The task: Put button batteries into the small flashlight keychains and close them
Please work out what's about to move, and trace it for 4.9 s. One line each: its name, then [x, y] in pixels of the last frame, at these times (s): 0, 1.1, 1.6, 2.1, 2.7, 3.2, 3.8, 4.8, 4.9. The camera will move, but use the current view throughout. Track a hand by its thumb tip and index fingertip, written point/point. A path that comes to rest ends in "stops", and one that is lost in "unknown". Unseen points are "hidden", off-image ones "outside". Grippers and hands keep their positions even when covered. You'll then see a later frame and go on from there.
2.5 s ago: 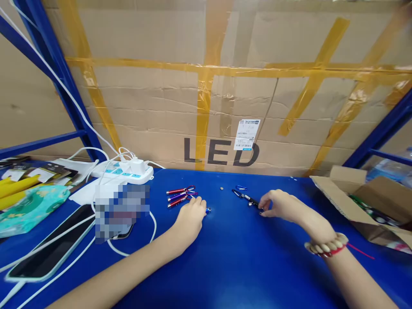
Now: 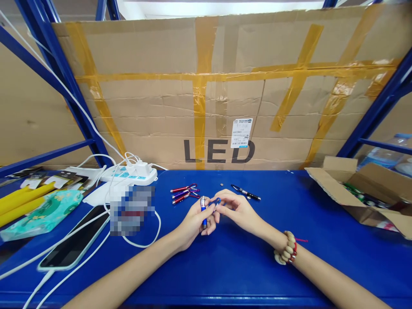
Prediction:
blue flashlight body: [204, 214] [203, 205] [204, 205] [207, 210] [207, 206] [207, 206] [246, 178] [231, 174] [231, 174]
blue flashlight cap with clip: [218, 202] hidden [213, 203] [219, 195] [216, 197] [219, 205] [259, 180] [264, 192] [266, 193]
left hand: [221, 203]/[215, 206] [219, 203]/[209, 210] [218, 203]/[210, 209] [217, 210]/[216, 208] [216, 207]/[214, 204] [213, 207]/[214, 205] [208, 207]/[208, 196] [208, 208]/[212, 201] [208, 208]/[212, 201]
right hand: [214, 207]/[209, 202] [216, 215]/[212, 214] [218, 208]/[212, 209] [224, 201]/[214, 191] [220, 203]/[212, 195] [215, 208]/[209, 193] [254, 178]/[251, 177] [256, 183]/[255, 184] [264, 178]/[260, 178]

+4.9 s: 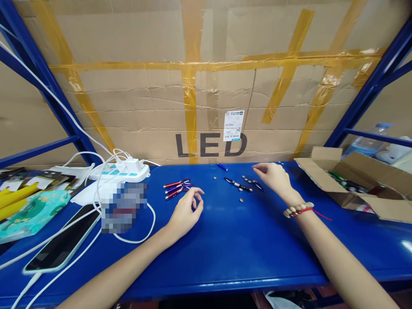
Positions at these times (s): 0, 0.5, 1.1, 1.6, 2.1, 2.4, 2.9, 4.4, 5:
blue flashlight body: [222, 167] [222, 167] [226, 167] [229, 166] [205, 194] [200, 199] [198, 200] stops
blue flashlight cap with clip: [257, 185] [257, 185] [259, 184] [255, 183] [252, 182] [243, 181] [212, 204] [209, 197] [209, 195]
left hand: [201, 202]/[205, 195] [203, 195]/[209, 195] [234, 168]/[231, 165] [233, 165]/[233, 164] [212, 190]/[212, 193] [212, 197]/[206, 199] [213, 195]/[206, 201] [209, 196]/[203, 196] [213, 197]/[203, 196]
right hand: [255, 170]/[252, 170] [257, 174]/[253, 173] [258, 178]/[260, 179] [258, 186]/[259, 183] [254, 183]/[251, 182] [239, 174]/[237, 171] [210, 196]/[209, 199] [213, 200]/[209, 196] [213, 200]/[211, 199]

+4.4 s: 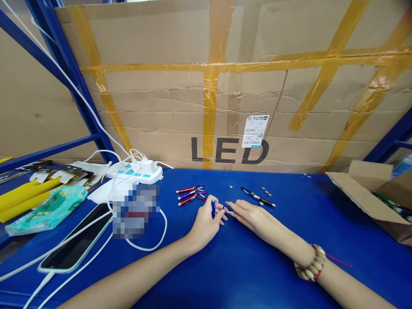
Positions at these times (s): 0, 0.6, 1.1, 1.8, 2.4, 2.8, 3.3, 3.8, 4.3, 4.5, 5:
blue flashlight body: [213, 209] [214, 210] [214, 211] [215, 210] [219, 214] [218, 210] [219, 208] [228, 209] [227, 210] stops
blue flashlight cap with clip: [227, 210] [229, 208] [237, 195] [278, 191] hidden hidden hidden [282, 197] stops
silver button battery: [263, 188] [263, 188] [263, 188] [263, 188] [263, 188] [263, 188] [261, 191] [232, 208] [230, 210] hidden hidden
left hand: [227, 209]/[220, 208] [232, 211]/[220, 208] [239, 223]/[220, 210] [228, 220]/[219, 209] [231, 211]/[228, 214] [225, 205]/[227, 211] [224, 206]/[225, 214] [233, 213]/[234, 216] [230, 214]/[234, 216] [228, 215]/[233, 213] [229, 208]/[230, 213]
right hand: [232, 213]/[225, 207] [233, 215]/[229, 212] [241, 199]/[233, 194] [276, 194]/[274, 191] [267, 194]/[266, 195] [265, 188]/[259, 185] [262, 191]/[262, 195] [236, 212]/[231, 212] [235, 215]/[230, 215] [231, 217]/[227, 212] [229, 203]/[230, 186]

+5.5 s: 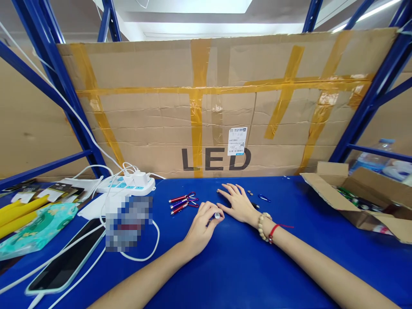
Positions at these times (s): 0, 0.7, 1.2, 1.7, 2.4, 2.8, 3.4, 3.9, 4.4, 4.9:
blue flashlight body: [216, 216] [211, 211] [210, 209] [212, 209] [212, 211] [211, 210] [209, 212] [212, 215] [210, 214] [201, 207]
silver button battery: hidden hidden [221, 200] [215, 207] [215, 209] hidden hidden hidden hidden hidden
silver button battery: [252, 193] [252, 193] [252, 193] [252, 193] [252, 193] [250, 192] [248, 198] [218, 209] [215, 209] hidden
left hand: [221, 214]/[223, 220] [216, 209]/[219, 215] [213, 209]/[215, 212] [216, 211]/[218, 213] [216, 212]/[219, 214] [215, 208]/[218, 213] [216, 208]/[219, 213] [219, 215]/[222, 217] [218, 213]/[220, 217] [207, 201]/[210, 205]
right hand: [218, 203]/[218, 191] [220, 202]/[219, 197] [222, 202]/[220, 202] [218, 209]/[216, 209] [218, 210]/[214, 208] [252, 193]/[250, 194] [254, 198]/[247, 198] [219, 209]/[216, 207] [218, 212]/[213, 210] [212, 221]/[209, 217]

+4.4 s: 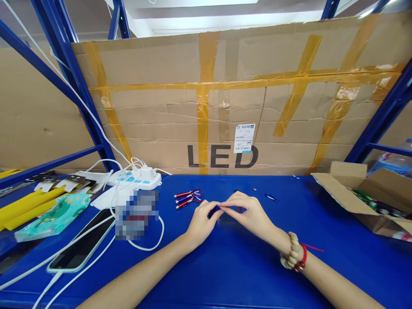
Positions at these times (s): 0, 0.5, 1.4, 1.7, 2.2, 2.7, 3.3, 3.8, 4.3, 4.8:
blue flashlight body: [214, 210] [205, 202] [217, 207] [218, 208] [216, 205] [220, 214] [218, 215] [212, 206] [210, 205] [208, 202]
blue flashlight cap with clip: [270, 197] [270, 197] [270, 197] [270, 197] [270, 197] [270, 197] [270, 197] [270, 196] [270, 196] [245, 194]
left hand: [221, 210]/[224, 213] [211, 197]/[214, 202] [220, 207]/[226, 205] [220, 208]/[227, 205] [220, 206]/[225, 204] [225, 214]/[228, 218] [221, 215]/[222, 219] [219, 204]/[221, 203] [217, 200]/[220, 202] [213, 198]/[214, 209]
right hand: [222, 208]/[217, 206] [216, 216]/[212, 213] [223, 203]/[222, 205] [224, 206]/[223, 208] [223, 204]/[223, 201] [230, 212]/[229, 213] [221, 213]/[227, 220] [236, 192]/[235, 190] [273, 200]/[271, 197] [246, 196]/[243, 197]

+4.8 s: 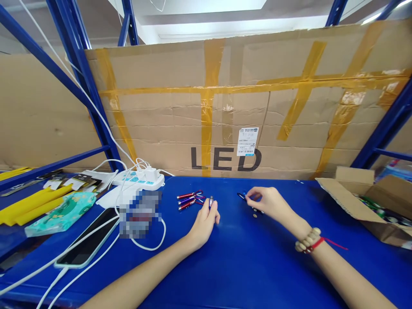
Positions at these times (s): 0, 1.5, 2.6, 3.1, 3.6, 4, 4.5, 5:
blue flashlight body: [210, 203] [219, 208] [218, 211] [244, 189] [265, 193] [261, 194] stops
blue flashlight cap with clip: [248, 197] [232, 198] [229, 208] [255, 189] [277, 197] [276, 199] [276, 201] [275, 205]
black flashlight body: [259, 209] [259, 209] [259, 209] [259, 209] [259, 209] [259, 209] [251, 196] [221, 215]
left hand: [216, 200]/[217, 211] [223, 206]/[222, 215] [223, 210]/[225, 210] [216, 212]/[218, 203] [217, 213]/[221, 209] [217, 212]/[222, 209] [221, 211]/[225, 209] [227, 219]/[228, 219]
right hand: [248, 199]/[246, 200] [235, 201]/[227, 199] [225, 211]/[219, 195] [251, 187]/[246, 187] [273, 197]/[272, 195] [258, 194]/[260, 198] [249, 199]/[249, 199] [224, 217]/[225, 215]

